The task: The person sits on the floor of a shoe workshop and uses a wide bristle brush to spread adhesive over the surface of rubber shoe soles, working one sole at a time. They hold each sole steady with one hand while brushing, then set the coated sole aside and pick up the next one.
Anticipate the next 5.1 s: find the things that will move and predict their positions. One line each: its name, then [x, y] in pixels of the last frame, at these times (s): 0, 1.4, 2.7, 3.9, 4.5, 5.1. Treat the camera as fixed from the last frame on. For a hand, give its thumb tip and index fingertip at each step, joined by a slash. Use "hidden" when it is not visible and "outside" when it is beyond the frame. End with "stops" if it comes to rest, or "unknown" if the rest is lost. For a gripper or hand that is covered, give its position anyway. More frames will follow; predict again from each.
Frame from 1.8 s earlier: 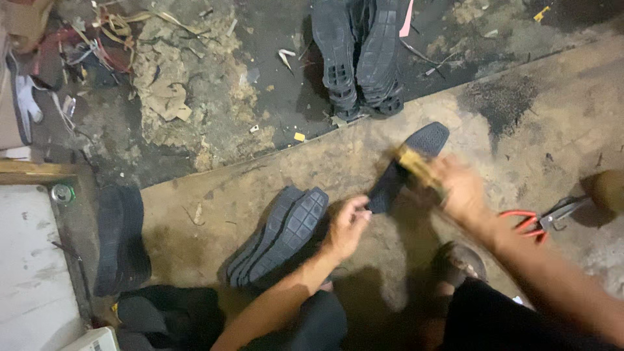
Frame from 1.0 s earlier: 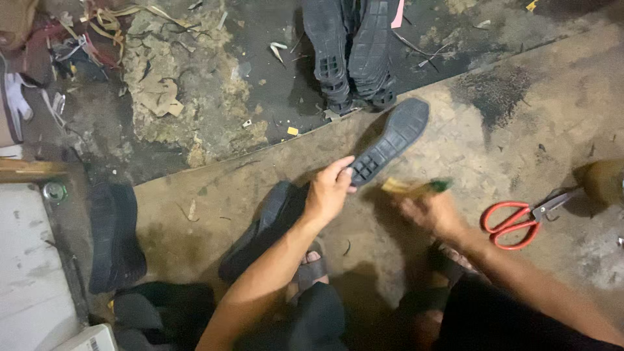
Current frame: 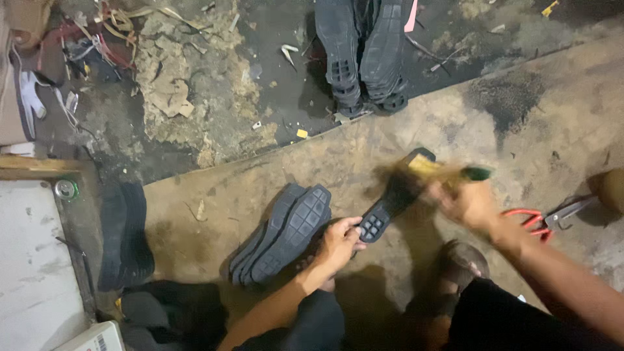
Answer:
wide brush with yellow and green handle: [434, 170] [434, 247] [442, 232] [438, 230] [447, 230] [443, 227]
black rubber shoe sole: [395, 195] [321, 217] hidden hidden hidden hidden
stack of black rubber soles: [280, 235] [280, 235] [243, 238] [177, 228] [179, 218] [165, 226]
left hand: [357, 230]/[360, 219] [316, 255]/[283, 228] [287, 232]/[273, 216] [185, 207]/[194, 215] [185, 211]/[169, 214] [183, 234]/[160, 223]
right hand: [437, 187]/[432, 183] [425, 260]/[424, 250] [431, 239]/[434, 225] [417, 235]/[426, 224] stops

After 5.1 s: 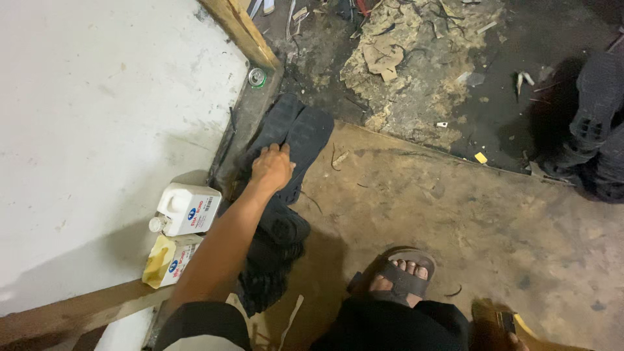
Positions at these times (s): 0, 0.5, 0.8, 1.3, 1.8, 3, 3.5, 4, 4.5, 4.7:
wide brush with yellow and green handle: [519, 330] [518, 327] [521, 330] [528, 333] [502, 323] [505, 335] stops
stack of black rubber soles: [608, 164] [608, 164] [608, 164] [608, 164] [608, 164] [608, 164] outside outside outside outside
left hand: [295, 166]/[284, 145] [300, 191]/[301, 189] [303, 187]/[304, 189] [328, 163]/[325, 138] [373, 161]/[375, 143] [424, 187]/[431, 173] [404, 194]/[410, 179] [487, 172]/[509, 133] [467, 316]/[486, 287] [469, 299]/[480, 267]
right hand: [482, 313]/[495, 312] [481, 311]/[492, 311] [484, 311]/[495, 311] [503, 331]/[515, 331] [473, 322]/[481, 344] [601, 180]/[605, 187] [579, 153]/[571, 161] [611, 213]/[622, 206] [526, 347]/[516, 308] [534, 319]/[540, 272]

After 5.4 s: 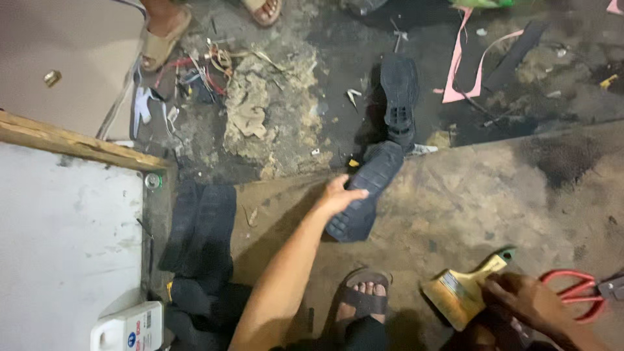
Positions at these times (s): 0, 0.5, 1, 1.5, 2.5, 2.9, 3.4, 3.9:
wide brush with yellow and green handle: [466, 288] [463, 281] [466, 287] [468, 296] [468, 211] [466, 238] [459, 267] [438, 290]
black rubber shoe sole: hidden hidden [391, 200] [427, 216] [441, 227] [448, 226] [452, 225] [458, 224]
left hand: [365, 194]/[351, 178] [340, 212]/[327, 189] [375, 211]/[383, 189] [407, 227]/[418, 205] [390, 284]/[409, 266] [398, 254]/[396, 241] [397, 251]/[399, 241] [405, 253]/[407, 243]
right hand: [487, 286]/[491, 289] [486, 258]/[488, 271] [467, 299]/[467, 284] [463, 309]/[458, 301] [469, 222]/[471, 226] [454, 249]/[451, 247] [445, 288]/[449, 294] [442, 304]/[440, 296]

